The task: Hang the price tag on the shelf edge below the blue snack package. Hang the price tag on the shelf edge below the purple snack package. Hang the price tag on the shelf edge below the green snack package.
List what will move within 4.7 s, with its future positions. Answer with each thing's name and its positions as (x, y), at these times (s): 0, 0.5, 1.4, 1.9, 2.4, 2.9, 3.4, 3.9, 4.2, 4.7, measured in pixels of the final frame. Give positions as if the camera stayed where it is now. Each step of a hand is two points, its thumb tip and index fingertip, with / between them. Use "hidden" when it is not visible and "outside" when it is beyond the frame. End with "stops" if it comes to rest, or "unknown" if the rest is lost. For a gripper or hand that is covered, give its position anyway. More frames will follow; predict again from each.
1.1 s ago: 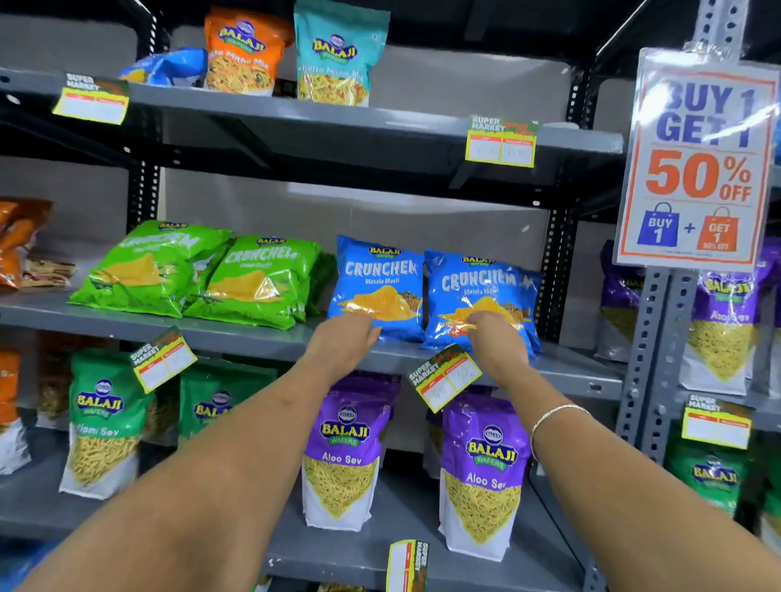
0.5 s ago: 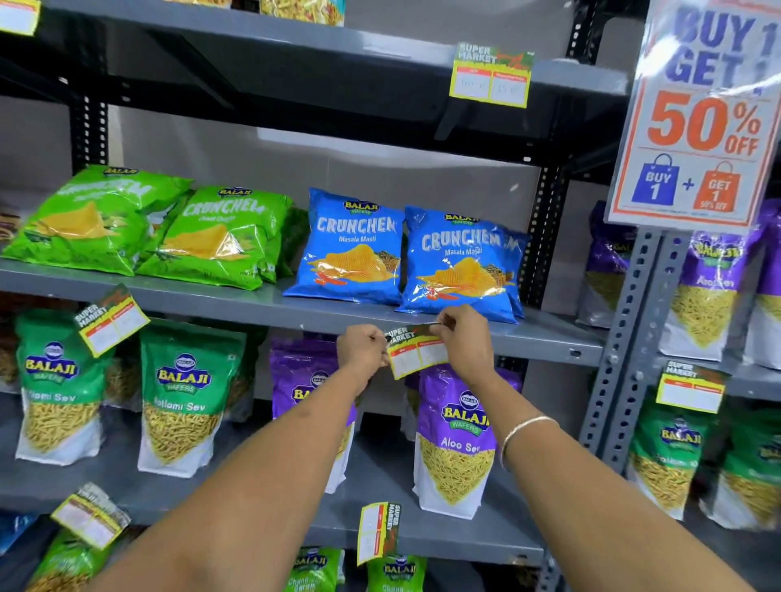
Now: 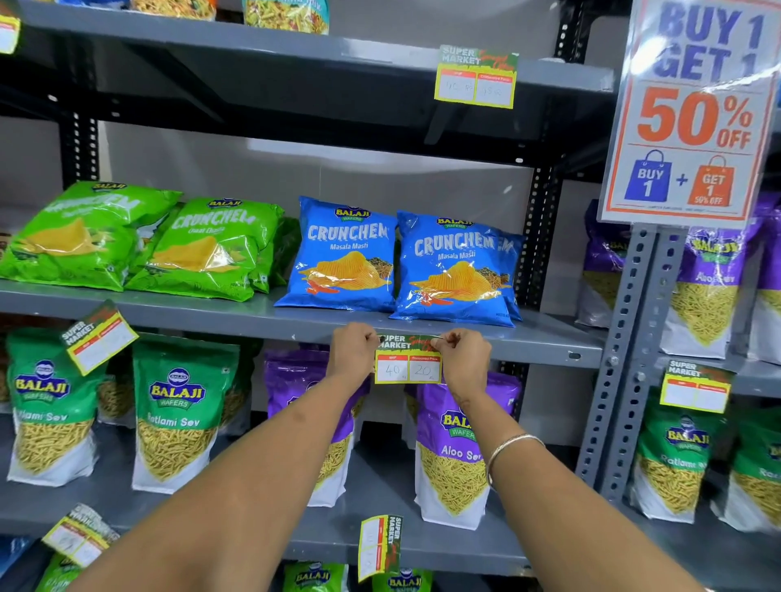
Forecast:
yellow supermarket price tag: (379, 546) (379, 546) (382, 546) (373, 567) (379, 573) (380, 577) (380, 571) (370, 573) stops
yellow supermarket price tag: (81, 536) (81, 536) (81, 536) (81, 536) (81, 536) (81, 536) (81, 536) (81, 536) (100, 544) (101, 547)
left hand: (365, 337)/(374, 350) (377, 331)/(368, 348) (383, 520)/(378, 517) (339, 540)/(342, 539) (341, 554)/(343, 560) (344, 554)/(348, 571) (354, 546)/(341, 541) (252, 536)/(234, 532) (76, 526)/(69, 517) (54, 532)/(59, 528)
right hand: (438, 340)/(438, 348) (431, 336)/(452, 349) (402, 565)/(404, 560) (409, 568)/(398, 569) (410, 552)/(408, 560) (413, 555)/(414, 563) (405, 550)/(414, 544) (340, 536)/(362, 525) (162, 559)/(178, 559) (115, 547)/(115, 557)

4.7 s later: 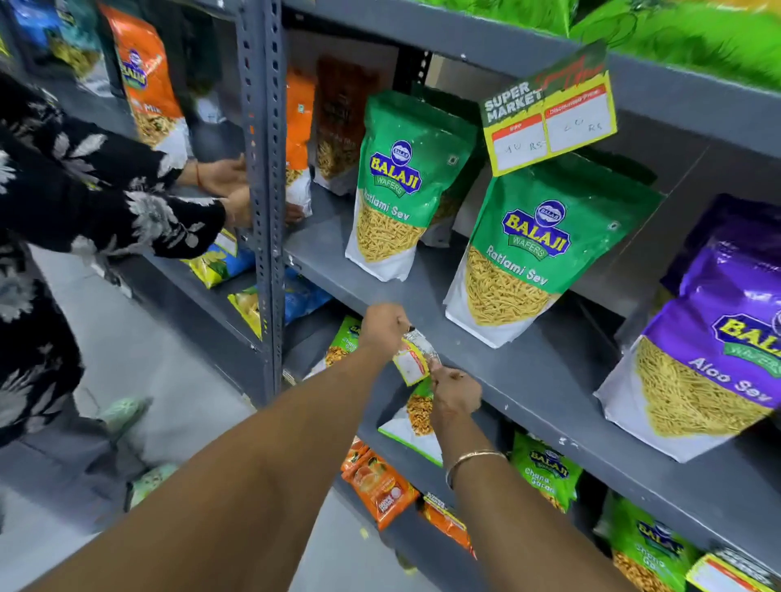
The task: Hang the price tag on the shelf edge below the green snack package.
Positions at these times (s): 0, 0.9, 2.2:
left hand: (391, 329)/(401, 331) (395, 327)/(383, 328) (519, 50)/(521, 63)
right hand: (437, 371)/(433, 377) (449, 355)/(457, 355) (648, 67)/(627, 97)

